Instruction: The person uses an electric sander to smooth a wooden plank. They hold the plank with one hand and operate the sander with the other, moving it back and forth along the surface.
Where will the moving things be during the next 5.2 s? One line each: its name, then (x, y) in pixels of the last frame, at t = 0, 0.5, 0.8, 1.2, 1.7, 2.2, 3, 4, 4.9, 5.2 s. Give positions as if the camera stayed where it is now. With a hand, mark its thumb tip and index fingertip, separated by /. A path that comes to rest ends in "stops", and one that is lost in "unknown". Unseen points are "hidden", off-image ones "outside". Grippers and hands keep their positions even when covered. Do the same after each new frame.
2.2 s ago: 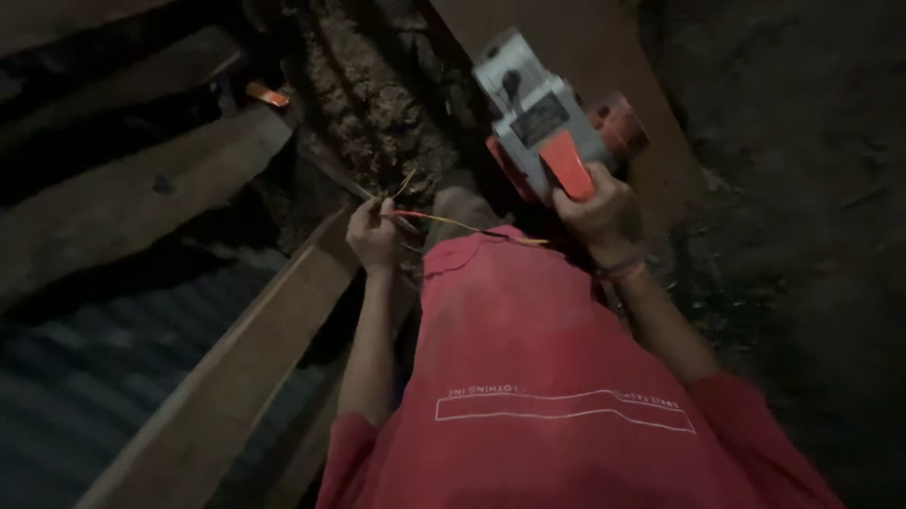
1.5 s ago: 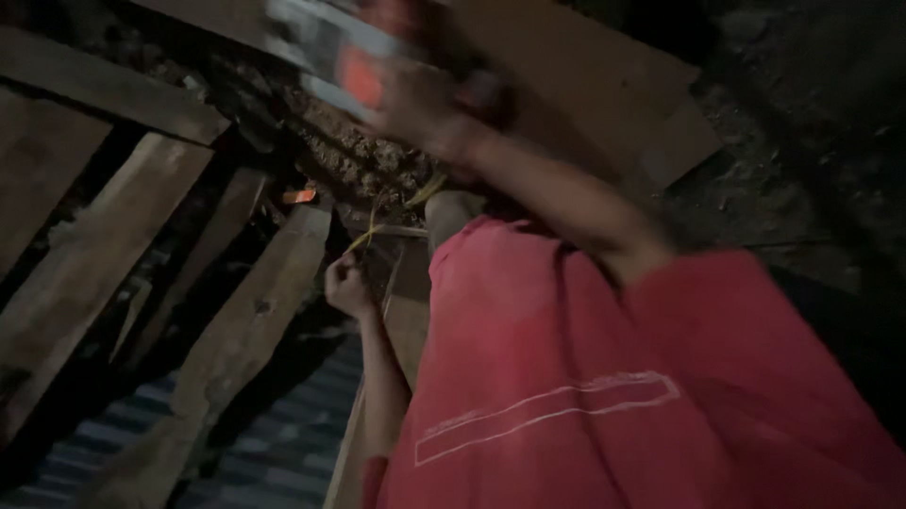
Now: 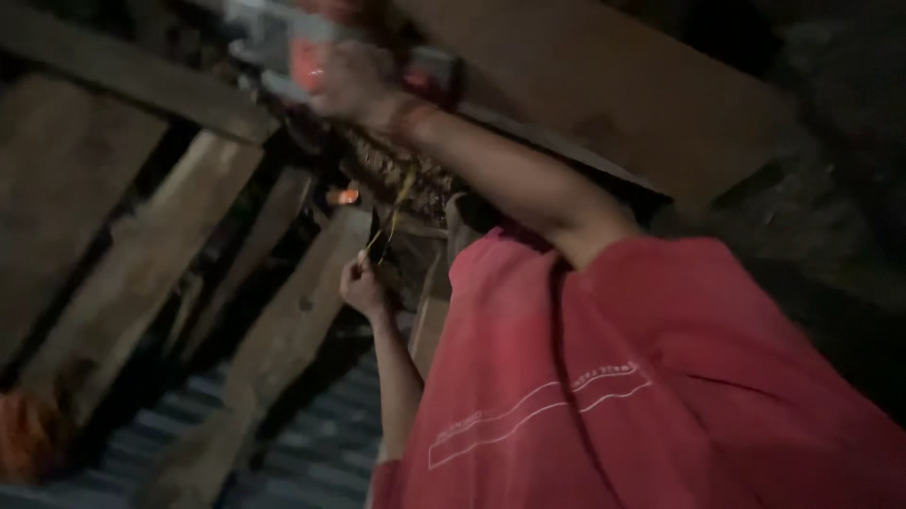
grey and orange electric sander: (304, 45) (682, 197) (753, 211) (618, 174) (476, 111) (750, 189) (434, 32) (801, 122) outside outside
yellow and red power cord: (379, 233) (562, 247) (545, 244) (525, 240) (453, 245) (628, 228) (471, 223) (685, 212) (442, 187) (455, 216)
left hand: (362, 253)/(365, 262) (553, 250)/(544, 230) (635, 261)/(622, 243) (507, 247)/(497, 236) (446, 245)/(436, 250) (630, 242)/(619, 219) (462, 239)/(458, 241) (657, 230)/(635, 200) (440, 208)/(432, 211) (465, 224)/(455, 228)
right hand: (330, 93)/(341, 76) (695, 251)/(720, 224) (793, 265)/(811, 243) (648, 215)/(664, 203) (503, 141)/(522, 126) (784, 239)/(810, 226) (460, 77)/(482, 58) (847, 177)/(878, 155) outside (458, 61)/(482, 51)

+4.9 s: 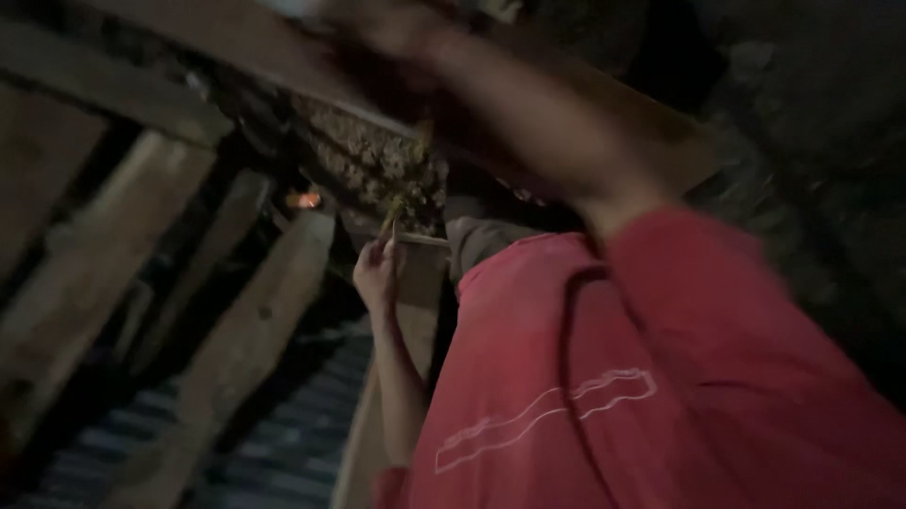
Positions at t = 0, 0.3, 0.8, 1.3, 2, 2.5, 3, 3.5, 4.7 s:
grey and orange electric sander: (300, 7) (379, 30) (699, 198) (538, 104) (587, 164) (658, 204) (424, 107) (491, 140) (401, 147)
yellow and red power cord: (392, 219) (406, 249) (442, 242) (474, 236) (502, 249) (536, 252) (426, 249) (438, 255) (402, 258)
left hand: (390, 241)/(383, 242) (416, 257)/(407, 259) (572, 253)/(557, 240) (448, 256)/(440, 262) (495, 254)/(483, 246) (526, 258)/(512, 248) (416, 263)/(409, 264) (432, 257)/(421, 249) (399, 264)/(391, 270)
right hand: (335, 37)/(364, 29) (395, 114)/(419, 104) (739, 241)/(762, 245) (550, 148)/(559, 93) (593, 209)/(616, 191) (693, 241)/(713, 244) (430, 166)/(451, 109) (491, 192)/(503, 138) (406, 189)/(419, 177)

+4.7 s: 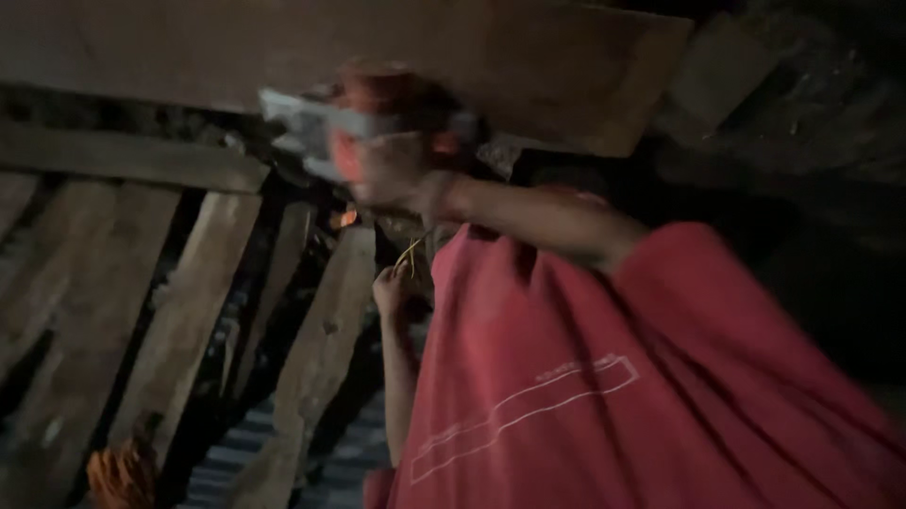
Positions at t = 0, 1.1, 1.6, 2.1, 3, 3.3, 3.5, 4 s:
grey and orange electric sander: (340, 139) (642, 96) (381, 52) (689, 86) (429, 11) (243, 12) (262, 38) (721, 101)
yellow and red power cord: (409, 252) (547, 195) (426, 226) (424, 214) (421, 191) (290, 217) (305, 226) (601, 192)
left hand: (406, 258)/(402, 266) (535, 208)/(517, 195) (418, 240)/(408, 225) (563, 199)/(554, 176) (388, 216)/(376, 200) (259, 237)/(257, 244) (278, 248)/(279, 257) (561, 202)/(552, 178)
right hand: (357, 178)/(367, 163) (692, 132)/(717, 109) (392, 96)/(394, 45) (746, 114)/(773, 93) (456, 59)/(481, 41) (289, 38)/(309, 21) (353, 59)/(371, 39) (770, 147)/(792, 123)

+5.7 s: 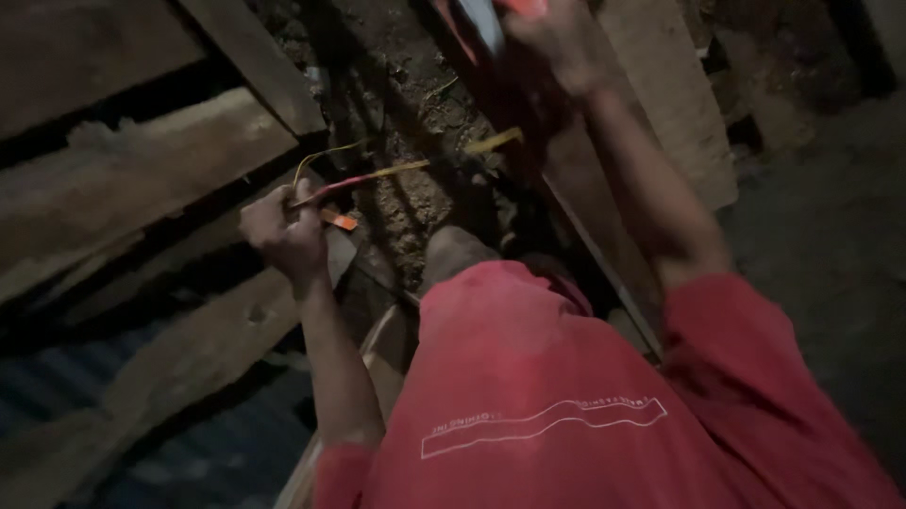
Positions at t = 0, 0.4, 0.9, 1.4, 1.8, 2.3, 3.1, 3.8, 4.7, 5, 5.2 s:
grey and orange electric sander: (488, 17) (591, 236) (490, 91) outside (484, 12) (574, 196) (563, 143) (552, 90) outside outside (543, 56)
yellow and red power cord: (379, 173) (459, 276) (437, 221) (303, 73) (382, 154) (449, 191) (287, 34) (401, 94) outside outside (437, 67)
left hand: (309, 182)/(297, 189) (450, 273)/(443, 269) (407, 233)/(400, 237) (291, 110)/(289, 124) (354, 154)/(345, 156) (431, 193)/(427, 182) (289, 80)/(285, 93) (385, 89)/(385, 74) outside outside (395, 34)/(389, 28)
right hand: (535, 39)/(535, 38) (608, 276)/(622, 265) (512, 133)/(528, 128) outside (519, 107)/(535, 90) (589, 238)/(605, 231) outside (568, 131)/(585, 124) outside outside (542, 96)/(557, 94)

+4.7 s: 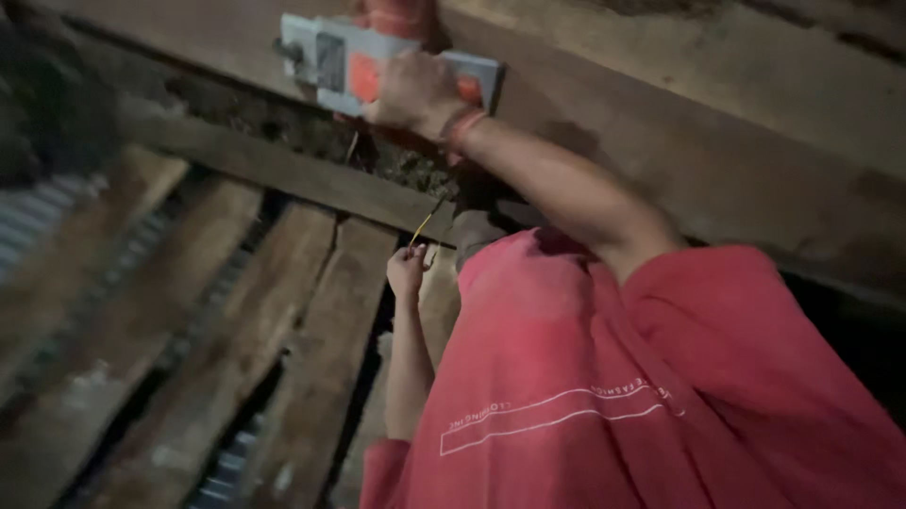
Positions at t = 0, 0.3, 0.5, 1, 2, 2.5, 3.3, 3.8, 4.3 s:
grey and orange electric sander: (351, 68) (580, 142) (737, 215) (594, 125) (854, 213) (652, 101) outside (853, 219) (812, 184)
yellow and red power cord: (422, 226) (510, 236) (628, 254) (514, 235) (723, 254) (611, 251) (544, 226) (766, 284) (703, 260)
left hand: (423, 246)/(422, 253) (495, 240)/(489, 238) (585, 255)/(574, 245) (492, 245)/(483, 237) (692, 264)/(679, 253) (570, 237)/(558, 232) (519, 234)/(515, 227) (699, 279)/(698, 264) (650, 271)/(637, 255)
right hand: (369, 102)/(389, 79) (599, 189)/(615, 162) (758, 256)/(770, 240) (604, 171)/(620, 136) (841, 252)/(858, 223) (682, 140)/(701, 126) (404, 18)/outside (893, 271)/outside (854, 229)/(879, 216)

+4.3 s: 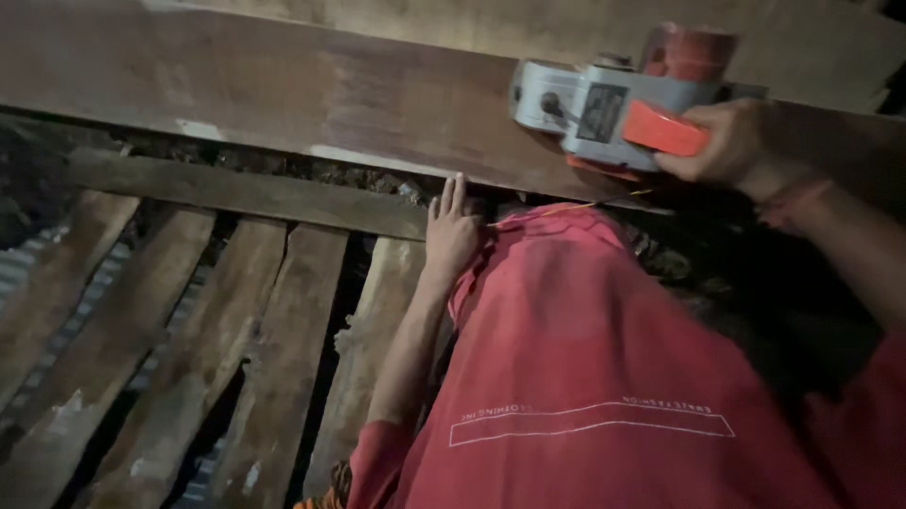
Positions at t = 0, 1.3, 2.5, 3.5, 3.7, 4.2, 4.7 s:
grey and orange electric sander: (614, 116) (648, 186) (422, 142) (475, 126) (363, 93) (636, 148) (593, 126)
yellow and red power cord: (545, 213) hidden (453, 244) (464, 227) (436, 234) (554, 226) (522, 221)
left hand: (492, 233)/(481, 219) (524, 248)/(514, 244) (428, 260)/(424, 259) (443, 244)/(433, 253) (422, 256)/(418, 259) (530, 239)/(520, 238) (499, 234)/(488, 234)
right hand: (662, 156)/(686, 136) (683, 233)/(698, 208) (441, 182)/(461, 148) (502, 164)/(509, 135) (384, 131)/(389, 83) (664, 190)/(682, 159) (627, 170)/(645, 153)

